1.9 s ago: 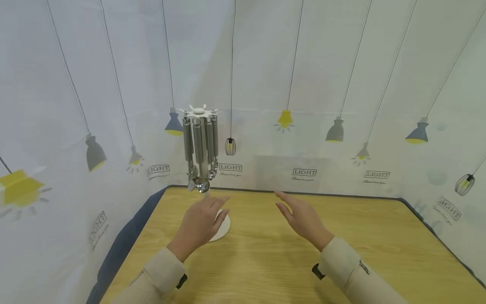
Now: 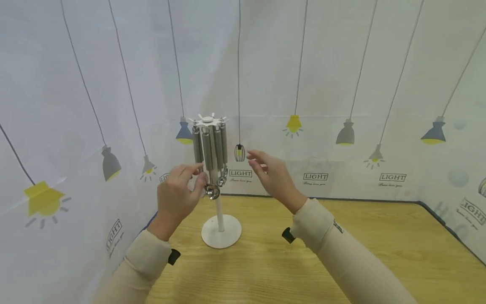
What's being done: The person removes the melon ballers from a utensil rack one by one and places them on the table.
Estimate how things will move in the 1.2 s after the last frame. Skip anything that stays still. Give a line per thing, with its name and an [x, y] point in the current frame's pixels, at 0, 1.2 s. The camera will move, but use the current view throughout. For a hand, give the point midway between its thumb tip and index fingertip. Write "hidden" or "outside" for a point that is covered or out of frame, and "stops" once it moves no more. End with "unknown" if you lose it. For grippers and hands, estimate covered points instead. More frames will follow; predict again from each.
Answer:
left hand: [206, 169] [198, 127]
right hand: [249, 157] [227, 133]

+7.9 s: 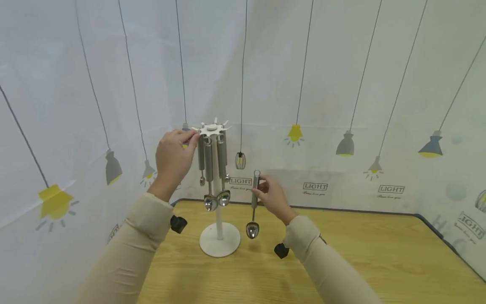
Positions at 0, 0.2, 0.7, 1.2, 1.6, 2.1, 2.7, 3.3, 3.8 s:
large steel scoop: [254, 206] [254, 212] [251, 220] [249, 226] [249, 231] [249, 235] [248, 240] [249, 243] [250, 245]
right hand: [253, 183] [254, 187] [250, 195] [248, 202] [248, 206] [248, 212] [247, 220] [248, 225] [256, 204]

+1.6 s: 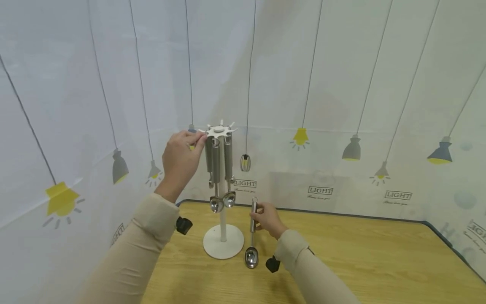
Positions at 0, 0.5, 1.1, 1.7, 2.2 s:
large steel scoop: [253, 233] [252, 238] [252, 243] [253, 246] [253, 247]
right hand: [252, 208] [251, 214] [251, 223] [251, 228] [260, 207]

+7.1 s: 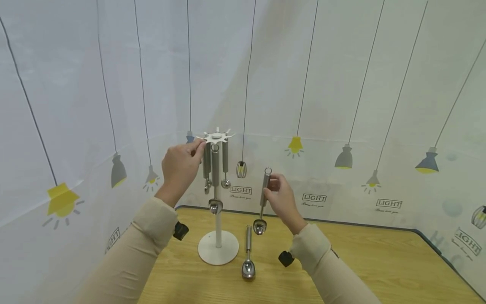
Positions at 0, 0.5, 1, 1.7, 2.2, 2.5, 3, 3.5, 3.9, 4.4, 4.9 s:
large steel scoop: [263, 203] [265, 211] [266, 218] [264, 229] [265, 239] [264, 242] [263, 246] [261, 250] stops
right hand: [265, 181] [267, 185] [266, 192] [264, 203] [264, 213] [264, 217] [263, 224] [261, 231] [262, 234] [263, 227] [243, 179]

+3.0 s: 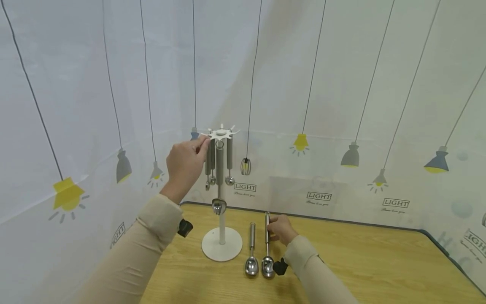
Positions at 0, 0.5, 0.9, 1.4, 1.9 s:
right hand: [267, 222] [264, 228] [266, 232] [266, 225] [247, 177]

